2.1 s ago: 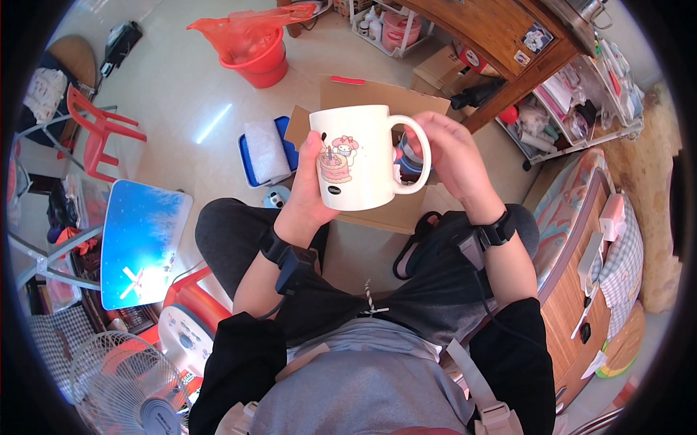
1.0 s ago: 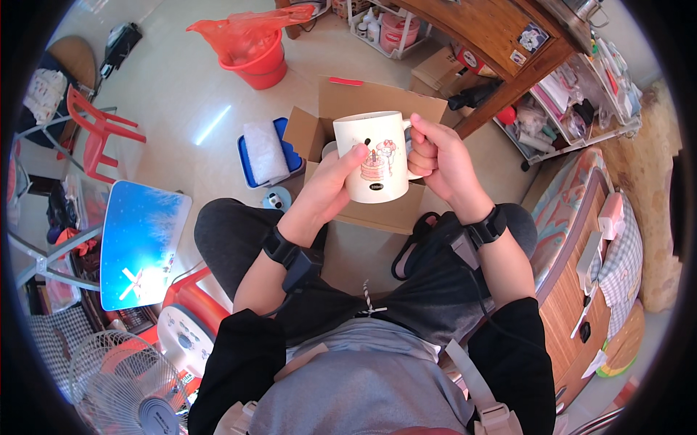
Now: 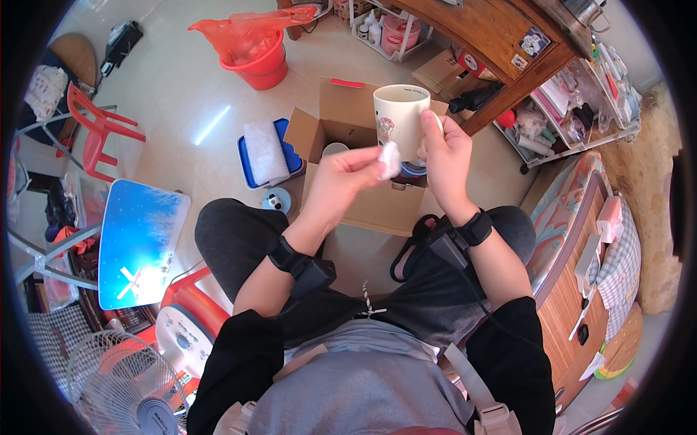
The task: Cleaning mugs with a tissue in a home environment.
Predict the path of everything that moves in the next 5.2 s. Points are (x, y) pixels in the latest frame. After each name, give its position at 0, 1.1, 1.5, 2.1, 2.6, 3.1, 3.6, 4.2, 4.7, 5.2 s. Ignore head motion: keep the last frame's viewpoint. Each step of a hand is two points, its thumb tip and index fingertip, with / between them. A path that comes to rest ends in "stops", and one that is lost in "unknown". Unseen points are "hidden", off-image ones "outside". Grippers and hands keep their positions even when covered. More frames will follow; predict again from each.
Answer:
white mug with cartoon print: (402, 123) (402, 166) (380, 148) (399, 121) (385, 148) (407, 129) (370, 150) (375, 169) (386, 172) (364, 151)
crumpled white tissue: (389, 161) (342, 131) (350, 137) (362, 145) (354, 135) (340, 129) hidden hidden (397, 126) (435, 123)
left hand: (384, 165)/(390, 151) (330, 131)/(338, 114) (345, 144)/(354, 119) (352, 147)/(357, 127) (346, 146)/(356, 126) (324, 127)/(332, 114) (375, 193)/(362, 128) (381, 207)/(382, 142) (388, 224)/(384, 123) (374, 196)/(353, 117)
right hand: (427, 113)/(423, 128) (447, 125)/(455, 149) (429, 130)/(435, 150) (416, 140)/(429, 148) (404, 162)/(419, 167) (457, 126)/(460, 145) (425, 136)/(433, 163) (403, 144)/(379, 138) (402, 148)/(383, 139) (453, 131)/(436, 117)

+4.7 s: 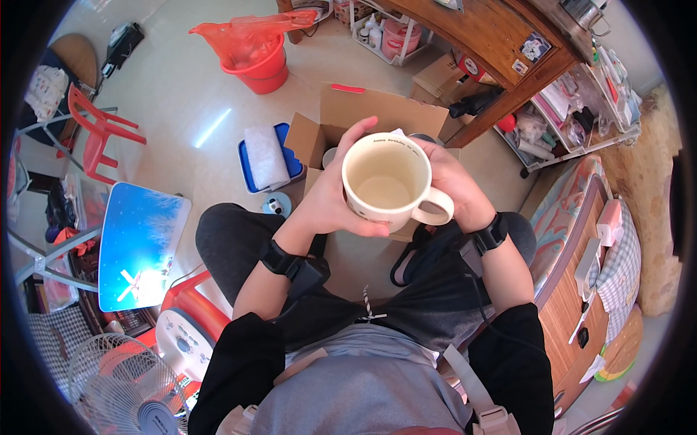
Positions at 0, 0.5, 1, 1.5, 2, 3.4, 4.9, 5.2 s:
white mug with cartoon print: (387, 179) (364, 158) (368, 168) (389, 193) (384, 191) (366, 170) (333, 144) (352, 155)
crumpled white tissue: (397, 133) (436, 130) (381, 179) hidden hidden hidden (410, 145) (393, 152)
left hand: (388, 232)/(385, 130) (374, 203)/(354, 124) (376, 198)/(374, 136) (388, 217)/(401, 164) (379, 212)/(396, 163) (367, 186)/(373, 137) (338, 166)/(315, 110) (350, 174)/(342, 118)
right hand: (403, 155)/(384, 146) (454, 138)/(437, 124) (400, 186)/(385, 177) (398, 213)/(380, 195) (378, 207)/(359, 193) (391, 195)/(382, 180) (411, 145)/(407, 129) (406, 153)/(397, 138)

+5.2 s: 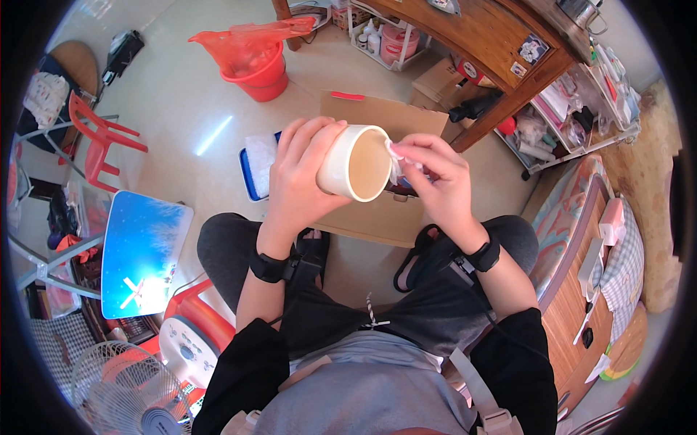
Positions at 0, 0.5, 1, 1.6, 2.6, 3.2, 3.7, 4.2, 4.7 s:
white mug with cartoon print: (353, 163) (338, 150) (346, 179) (354, 178) (383, 189) (389, 199) (391, 207) (358, 169) (338, 162)
crumpled white tissue: (394, 160) (446, 147) (423, 140) (429, 178) hidden hidden hidden hidden (407, 162)
left hand: (351, 182)/(342, 127) (365, 196)/(334, 123) (369, 210)/(338, 128) (364, 192)/(338, 130) (374, 197)/(394, 163) (379, 208)/(401, 172) (381, 218)/(403, 180) (349, 182)/(362, 142) (347, 168)/(309, 117)
right hand: (407, 160)/(397, 145) (455, 143)/(447, 129) (443, 134)/(426, 122) (433, 174)/(434, 159) (383, 210)/(368, 189) (384, 214)/(369, 188) (369, 211)/(349, 195) (411, 200)/(391, 187) (411, 166)/(401, 150)

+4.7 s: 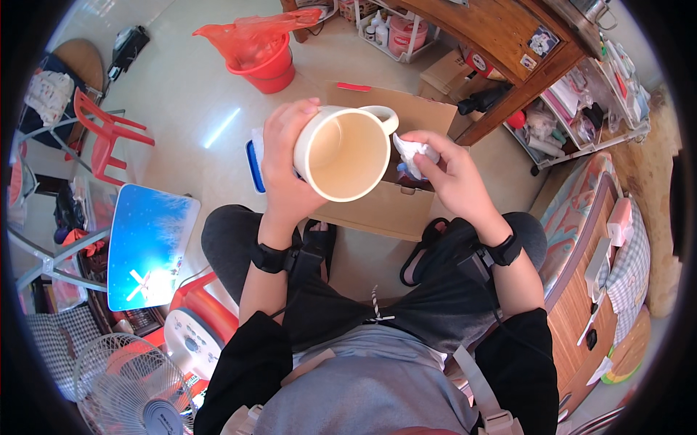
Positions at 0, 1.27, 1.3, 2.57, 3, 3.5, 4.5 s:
white mug with cartoon print: (342, 153) (387, 175) (387, 174) (390, 184) (350, 146) (318, 152) (320, 139)
crumpled white tissue: (414, 154) hidden hidden hidden (386, 187) (387, 172) (397, 168)
left hand: (351, 160)/(312, 108) (385, 190)/(393, 145) (383, 189)/(392, 145) (370, 191)/(400, 165) (346, 165)/(343, 121) (336, 156)/(274, 110) (350, 171)/(293, 105)
right hand: (418, 159)/(407, 142) (401, 200)/(396, 189) (400, 200)/(395, 189) (388, 203)/(370, 175) (399, 194)/(376, 175) (394, 180)/(376, 160) (405, 159)/(392, 154)

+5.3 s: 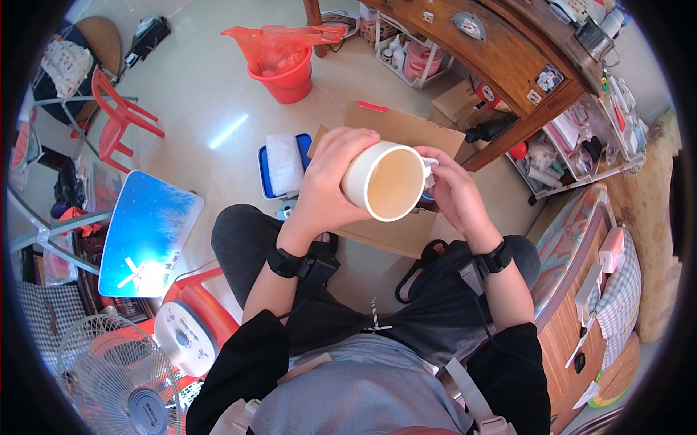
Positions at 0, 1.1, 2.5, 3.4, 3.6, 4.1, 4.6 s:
white mug with cartoon print: (383, 181) (382, 188) (405, 196) (378, 161) (370, 172) (365, 183) (369, 184)
crumpled white tissue: (429, 174) (425, 159) hidden (474, 143) (460, 145) (438, 156) (436, 158)
left hand: (385, 200)/(375, 140) (388, 225)/(372, 139) (397, 208)/(413, 170) (378, 189)/(369, 132) (387, 210)/(362, 132) (380, 199)/(352, 130) unknown
right hand: (433, 162)/(416, 150) (429, 167)/(421, 156) (412, 204)/(395, 177) (483, 144)/(470, 125) (471, 146)/(463, 131) (443, 156)/(439, 141) (441, 158)/(436, 143)

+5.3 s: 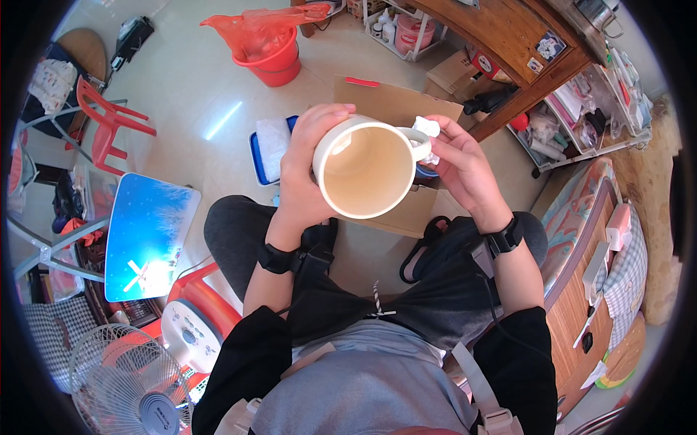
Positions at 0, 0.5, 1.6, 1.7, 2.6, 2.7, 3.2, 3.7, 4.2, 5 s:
white mug with cartoon print: (364, 166) (367, 162) (378, 157) (378, 159) (375, 145) (368, 140) (367, 152) (345, 143) (342, 135) (329, 125)
crumpled white tissue: (427, 136) (423, 138) (422, 147) (405, 164) (414, 121) (450, 99) (420, 122) (392, 148) (412, 148) (391, 160)
left hand: (374, 179)/(343, 114) (378, 185)/(349, 115) (382, 189)/(370, 125) (381, 188)/(375, 127) (375, 175)/(371, 119) (372, 171)/(356, 114) (382, 191)/(365, 129) (337, 136)/(353, 124) (348, 137)/(344, 118) (293, 121)/(324, 109)
right hand: (432, 137)/(423, 121) (430, 141)/(420, 124) (435, 139)/(430, 123) (421, 156)/(409, 145) (458, 137)/(433, 121) (484, 115)/(462, 100) (431, 132)/(427, 123) (403, 159)/(392, 143) (420, 159)/(417, 134) (399, 169)/(389, 153)

